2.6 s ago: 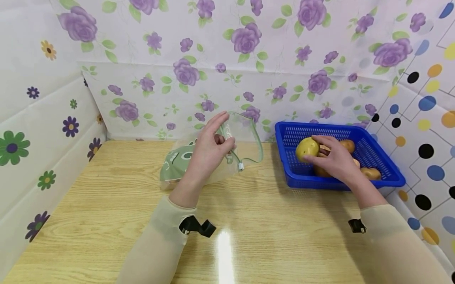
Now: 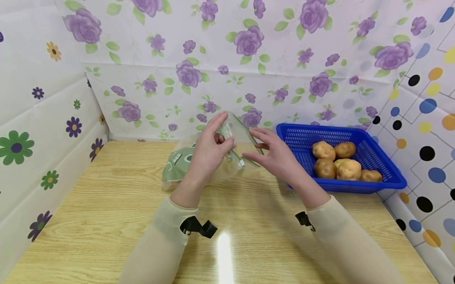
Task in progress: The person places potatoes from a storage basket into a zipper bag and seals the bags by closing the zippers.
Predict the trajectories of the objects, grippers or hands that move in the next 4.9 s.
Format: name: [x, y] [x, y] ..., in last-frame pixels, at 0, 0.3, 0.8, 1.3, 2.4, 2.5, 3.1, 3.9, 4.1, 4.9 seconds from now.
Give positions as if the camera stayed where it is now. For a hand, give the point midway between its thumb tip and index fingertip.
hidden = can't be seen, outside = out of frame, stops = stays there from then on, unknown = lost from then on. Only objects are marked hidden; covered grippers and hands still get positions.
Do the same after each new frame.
right hand: [243, 142] [249, 141] [267, 139] [293, 137] [313, 137] unknown

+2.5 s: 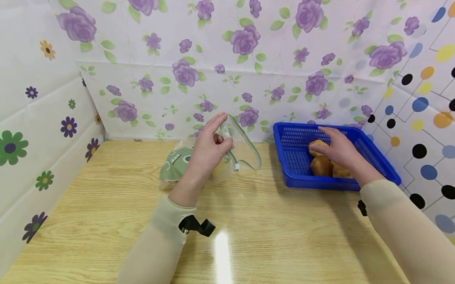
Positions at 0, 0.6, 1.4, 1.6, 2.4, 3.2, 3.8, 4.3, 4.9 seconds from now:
lumpy orange-tan potato: [319, 148] [319, 148] [318, 148] [316, 149] [311, 150] [307, 143] [309, 136] [306, 130] [290, 130]

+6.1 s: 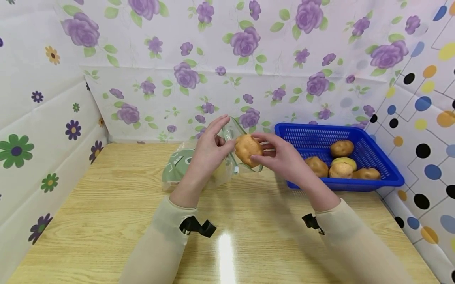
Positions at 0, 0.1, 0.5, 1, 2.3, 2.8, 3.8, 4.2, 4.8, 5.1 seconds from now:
lumpy orange-tan potato: [248, 150] [246, 151] [239, 153] [236, 164] stops
right hand: [248, 147] [245, 148] [238, 153] [243, 152] [298, 145] [309, 152] [314, 164] [311, 165] [309, 165] [307, 163]

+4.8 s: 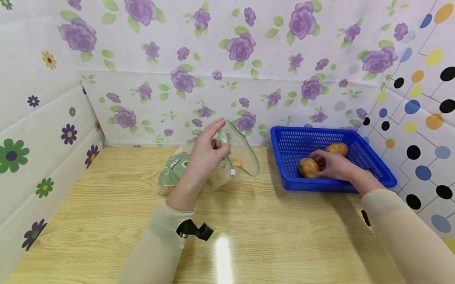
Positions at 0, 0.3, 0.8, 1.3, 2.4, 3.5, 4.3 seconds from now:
dark brown potato: [309, 168] [307, 167] [304, 162] [305, 149] [278, 143] [239, 150] [225, 158]
right hand: [305, 167] [303, 165] [297, 160] [297, 148] [275, 141] [238, 150] [250, 152]

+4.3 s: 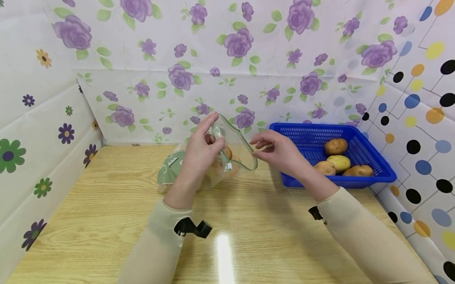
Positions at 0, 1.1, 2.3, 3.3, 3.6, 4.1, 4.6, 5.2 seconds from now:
pale tan oval potato: [324, 169] [324, 169] [324, 169] [317, 164] [314, 155] [309, 144] [296, 141] [276, 138]
right hand: [249, 149] [309, 154] [319, 166] [309, 161] [307, 153] [304, 141] [291, 137] [271, 134]

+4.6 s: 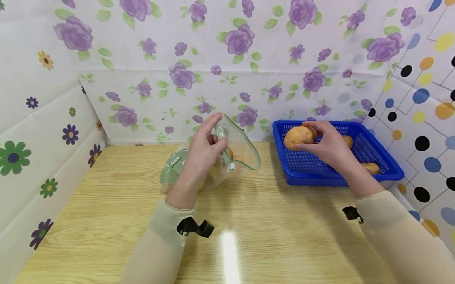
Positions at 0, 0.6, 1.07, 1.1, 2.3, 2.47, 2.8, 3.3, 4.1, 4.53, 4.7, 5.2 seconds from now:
clear zipper bag with green print: [213, 159] [212, 159] [213, 159] [213, 159] [213, 160] [212, 159] [212, 160] [212, 158] [221, 153] [222, 144] [218, 142] [223, 147]
pale tan oval potato: [299, 139] [277, 137] [257, 141] [256, 141] [238, 148] [235, 149] [232, 151] [227, 152] [220, 150] [218, 147] hidden hidden
left hand: [222, 126] [222, 127] [222, 127] [222, 127] [221, 127] [221, 126] [221, 127] [220, 123] [215, 123] [209, 114] [206, 109] [218, 119]
right hand: [294, 135] [273, 133] [254, 137] [253, 138] [234, 146] [232, 147] [232, 150] [236, 145] [244, 132] [241, 125] [238, 121] [248, 129]

